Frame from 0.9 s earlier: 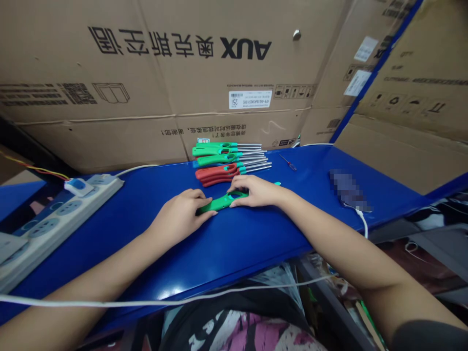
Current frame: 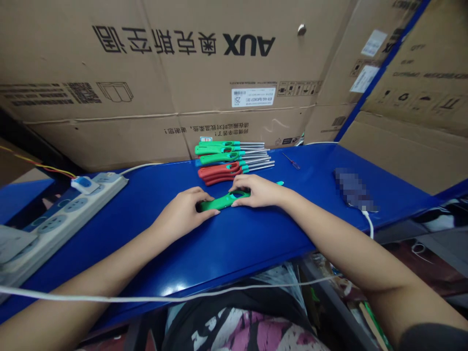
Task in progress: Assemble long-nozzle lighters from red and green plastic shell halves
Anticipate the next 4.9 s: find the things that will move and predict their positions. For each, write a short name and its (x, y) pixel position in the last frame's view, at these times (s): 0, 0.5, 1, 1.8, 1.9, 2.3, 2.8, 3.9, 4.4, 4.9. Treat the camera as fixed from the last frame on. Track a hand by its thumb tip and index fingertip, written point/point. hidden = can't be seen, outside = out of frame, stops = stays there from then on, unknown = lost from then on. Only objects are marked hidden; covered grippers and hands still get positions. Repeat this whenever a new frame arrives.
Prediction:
green long-nozzle lighter: (228, 200) (229, 197) (227, 187) (221, 196) (223, 195) (222, 183) (223, 186) (227, 200) (230, 200) (241, 204)
left hand: (219, 210)/(215, 203) (216, 205)/(216, 202) (209, 198)/(208, 197) (218, 191)/(213, 211) (224, 202)/(215, 210) (207, 196)/(204, 196) (213, 199)/(208, 204) (214, 209)/(215, 204) (221, 213)/(222, 200) (223, 214)/(226, 204)
right hand: (233, 207)/(230, 195) (233, 201)/(233, 200) (239, 187)/(234, 186) (232, 193)/(227, 196) (231, 195)/(227, 197) (242, 182)/(238, 169) (246, 178)/(246, 177) (235, 201)/(238, 202) (243, 200)/(246, 200) (277, 163)/(281, 165)

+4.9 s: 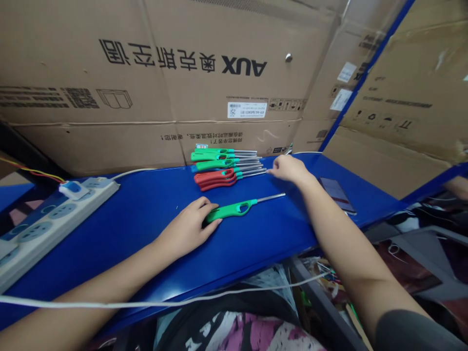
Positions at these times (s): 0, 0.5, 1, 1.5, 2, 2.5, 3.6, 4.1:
green long-nozzle lighter: (237, 209) (239, 210) (239, 213) (230, 218) (230, 219) (239, 209) stops
small purple-handled screwdriver: (284, 163) (286, 157) (213, 150) (182, 193) (185, 194) (218, 161) (224, 169) (218, 176)
left hand: (220, 219)/(221, 209) (219, 223)/(226, 210) (222, 226)/(228, 213) (223, 230)/(229, 216) (223, 230)/(228, 217) (223, 224)/(226, 211) (217, 202)/(215, 203) (223, 214)/(220, 218)
right hand: (269, 170)/(273, 173) (286, 161)/(284, 158) (211, 148)/(213, 144) (192, 188)/(191, 192) (190, 195)/(189, 196) (229, 140)/(229, 153) (223, 154)/(224, 168) (210, 175)/(217, 184)

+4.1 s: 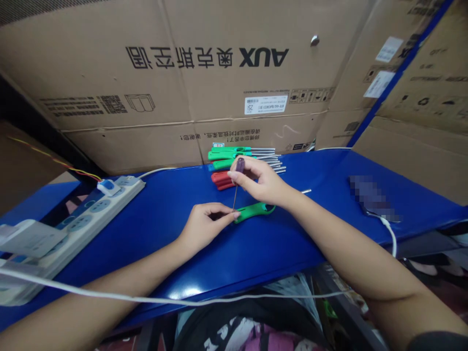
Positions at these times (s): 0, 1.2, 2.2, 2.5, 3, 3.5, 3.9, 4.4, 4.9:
green long-nozzle lighter: (257, 210) (258, 209) (256, 211) (256, 211) (248, 214) (248, 214) (248, 214) (250, 213) (252, 212)
small purple-handled screwdriver: (238, 175) (239, 178) (245, 178) (245, 181) (238, 187) stops
left hand: (240, 214)/(237, 218) (240, 215)/(239, 215) (245, 223)/(241, 208) stops
right hand: (228, 174)/(234, 183) (233, 176)/(227, 166) (242, 178)/(234, 155) (242, 181)/(233, 160) (234, 192)/(224, 173) (233, 194)/(222, 176) (232, 194)/(221, 175) (230, 197)/(223, 180) (232, 191)/(224, 173)

